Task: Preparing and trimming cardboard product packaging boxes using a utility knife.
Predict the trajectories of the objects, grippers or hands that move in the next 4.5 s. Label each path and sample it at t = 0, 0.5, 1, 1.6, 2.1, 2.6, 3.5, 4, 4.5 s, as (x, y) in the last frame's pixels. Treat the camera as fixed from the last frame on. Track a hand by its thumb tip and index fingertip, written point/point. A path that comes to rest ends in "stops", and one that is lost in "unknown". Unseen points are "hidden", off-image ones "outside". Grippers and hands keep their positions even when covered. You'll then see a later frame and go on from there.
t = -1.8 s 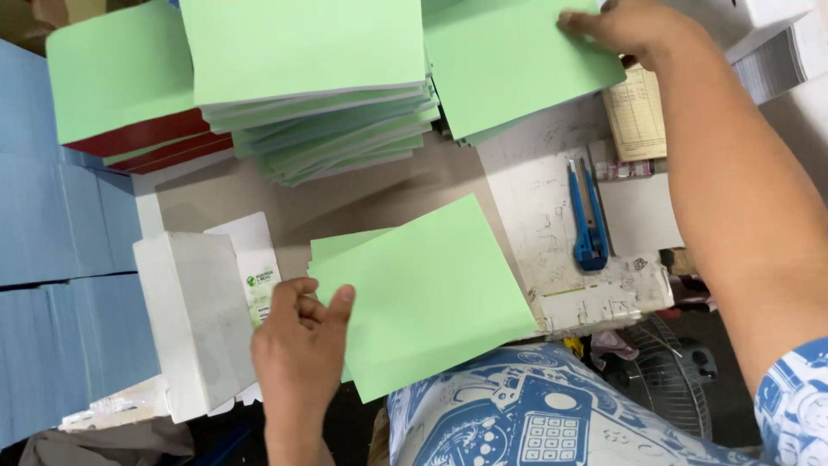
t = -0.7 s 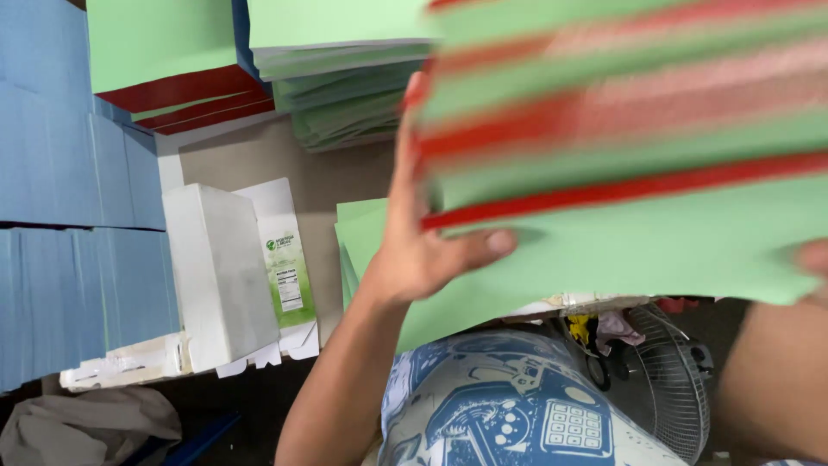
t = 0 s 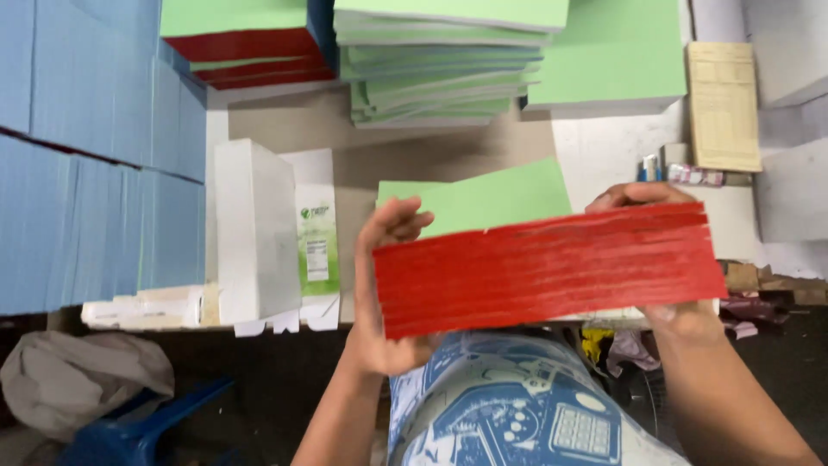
bundle of green pads with red spines: (547, 269) (553, 242) (497, 249) (470, 271) (468, 271) (505, 258) (511, 237) (514, 225) (551, 194)
second bundle of green pads with red spines: (608, 54) (608, 54) (608, 54) (608, 54) (613, 38) (578, 109) (511, 246) (531, 308) (558, 291)
left hand: (451, 316)/(392, 205) (434, 320)/(414, 245) (415, 228)/(391, 238) (405, 244)/(399, 237) (407, 245)/(390, 224) (395, 227)/(408, 229) (395, 234)/(394, 217) (413, 303)/(399, 269) (359, 175)/(382, 158)
right hand: (646, 305)/(636, 192) (604, 261)/(619, 215) (597, 207)/(590, 213) (639, 16)/(683, 10) outside unknown

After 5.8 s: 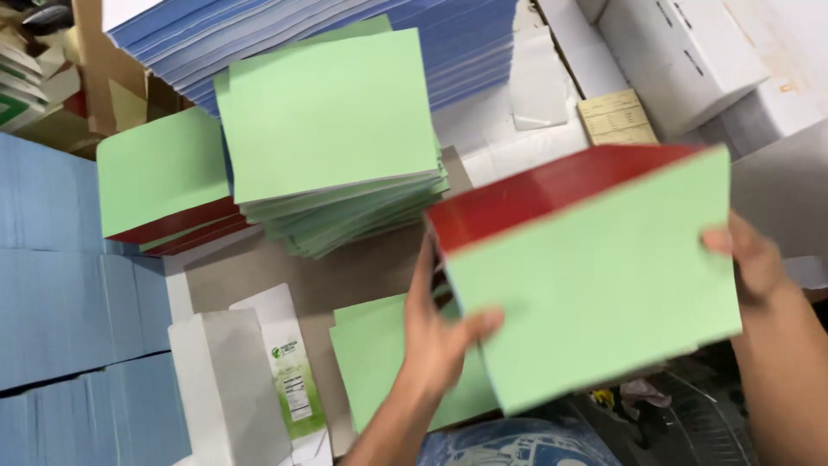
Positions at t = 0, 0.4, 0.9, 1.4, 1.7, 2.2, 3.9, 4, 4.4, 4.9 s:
bundle of green pads with red spines: (550, 188) hidden hidden hidden (560, 179) (542, 144) (542, 144) (542, 144) (542, 144) hidden
second bundle of green pads with red spines: (589, 272) (615, 131) (559, 88) (554, 91) (546, 104) (533, 124) (533, 124) (533, 124) (533, 124) hidden
green receipt pad with red spine: (382, 369) (382, 369) (382, 369) (382, 369) (382, 369) (382, 369) (519, 82) (526, 83) (520, 99) hidden
left hand: (497, 321)/(431, 239) (538, 133)/(492, 125) (482, 89)/(492, 96) (481, 144)/(473, 151) (474, 147)/(472, 152) (468, 379)/(446, 341) (484, 142)/(460, 134) (479, 141)/(459, 139) (471, 143)/(461, 137) (475, 199)/(473, 185)
right hand: (704, 236)/(659, 198) (696, 78)/(650, 76) (630, 46)/(596, 59) (613, 50)/(592, 69) (607, 52)/(581, 71) (676, 137)/(674, 122) (610, 110)/(602, 108) (603, 108)/(609, 109) (624, 106)/(619, 103) unknown

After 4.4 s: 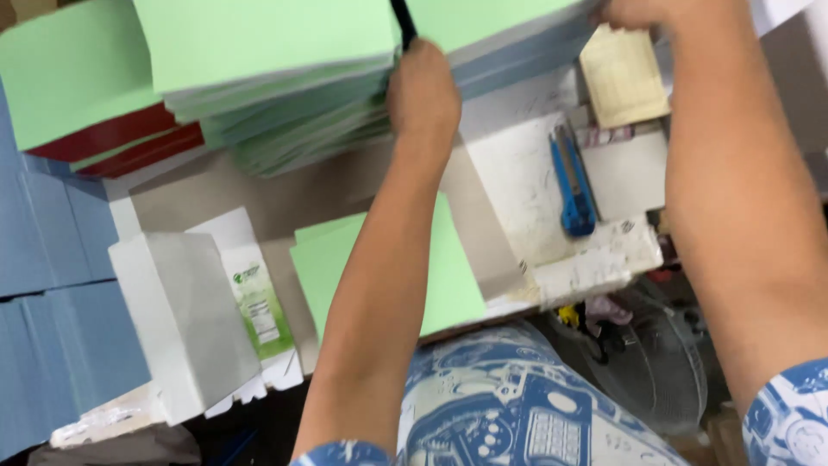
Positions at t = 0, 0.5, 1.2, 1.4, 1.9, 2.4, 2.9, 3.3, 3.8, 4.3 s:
green receipt pad with red spine: (388, 274) (388, 274) (395, 296) (390, 292) (387, 292) (384, 271) (402, 308) (405, 330) (396, 347) (397, 345)
green receipt pad with red spine: hidden hidden hidden hidden hidden hidden hidden hidden (427, 259) (401, 273)
left hand: (435, 71)/(423, 64) (441, 142)/(439, 124) (341, 311)/(346, 309) (339, 309)/(344, 308) (342, 315)/(345, 311) (366, 337)/(356, 325) (372, 304)/(346, 269) (369, 318)/(355, 295) (366, 305)/(355, 284) (382, 269)/(383, 289)

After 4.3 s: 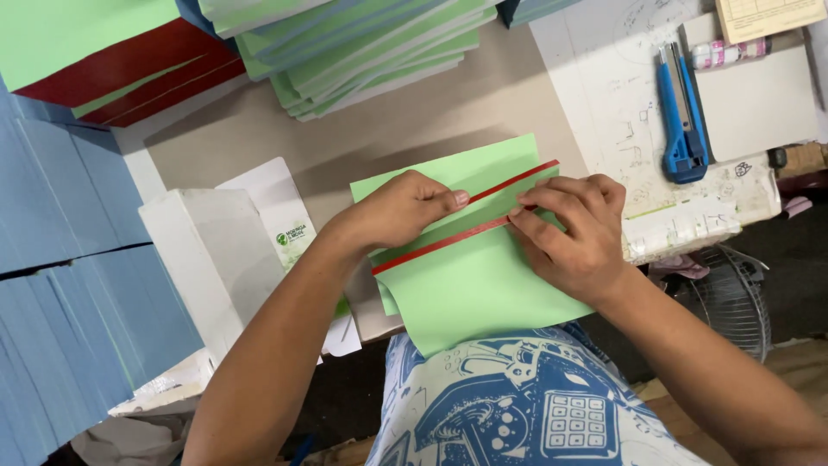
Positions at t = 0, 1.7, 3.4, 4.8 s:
green receipt pad with red spine: (492, 201) (429, 210) hidden outside
left hand: (468, 197)/(460, 223) (461, 266)/(458, 253) (522, 207)/(498, 155) (480, 300)/(472, 273)
right hand: (515, 218)/(515, 213) outside unknown

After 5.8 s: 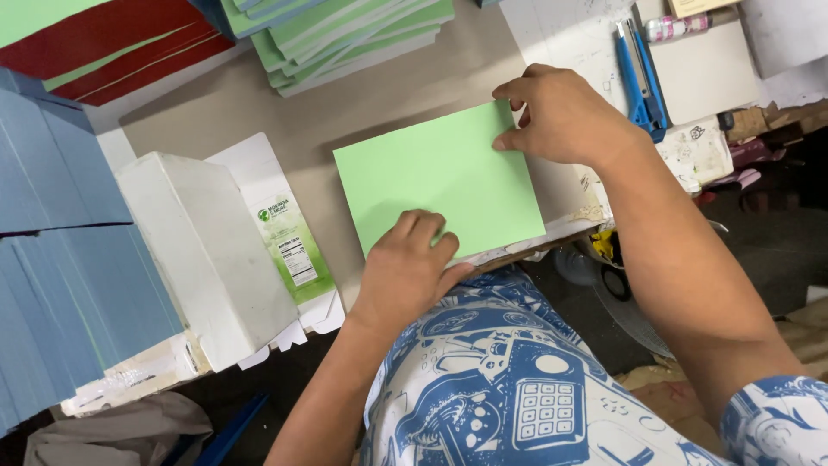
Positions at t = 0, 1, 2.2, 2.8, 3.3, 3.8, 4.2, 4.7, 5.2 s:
green receipt pad with red spine: hidden hidden hidden hidden (433, 195) (447, 206) (439, 201) outside hidden
green receipt pad with red spine: hidden hidden hidden hidden hidden hidden hidden (430, 131) (413, 178)
left hand: (459, 256)/(446, 240) (430, 233)/(426, 234) (434, 228)/(428, 231) (465, 260)/(436, 239) (451, 275)/(444, 259) (428, 244)/(427, 240) (444, 216)/(433, 180) (535, 185)/(511, 129) (438, 246)/(435, 229)
right hand: (504, 147)/(501, 95) (530, 95)/(521, 97) (494, 114)/(499, 92) (522, 196)/(520, 144) unknown

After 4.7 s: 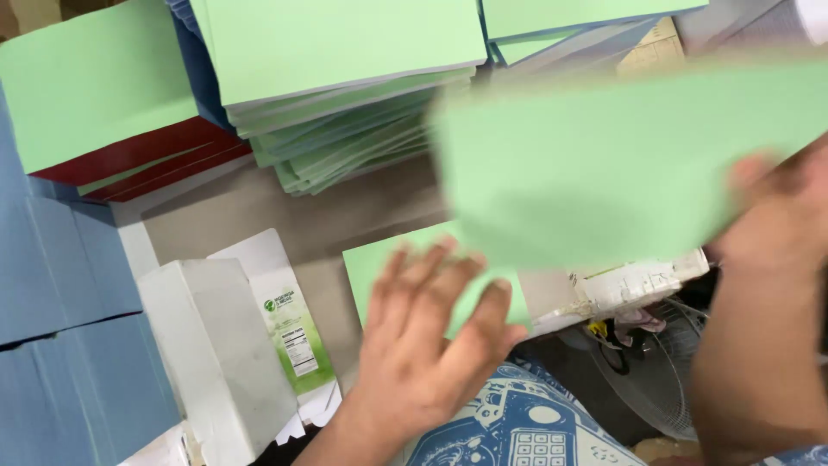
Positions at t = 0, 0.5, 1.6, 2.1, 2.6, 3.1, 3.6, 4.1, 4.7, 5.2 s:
green receipt pad with red spine: (433, 287) (420, 292) (590, 223) hidden hidden hidden hidden hidden hidden hidden
green receipt pad with red spine: hidden hidden (433, 310) (433, 310) (446, 315) (438, 316) (614, 185) hidden hidden hidden
green receipt pad with red spine: hidden hidden hidden hidden hidden hidden (427, 320) (455, 308) (435, 324) (659, 157)
left hand: (517, 327)/(493, 292) (444, 354)/(441, 339) (514, 358)/(476, 330) (464, 373)/(455, 353) (437, 338)/(437, 336) (454, 338)/(433, 308) (509, 367)/(481, 334) (458, 356)/(456, 348) (454, 345)/(427, 311) (533, 375)/(509, 349)

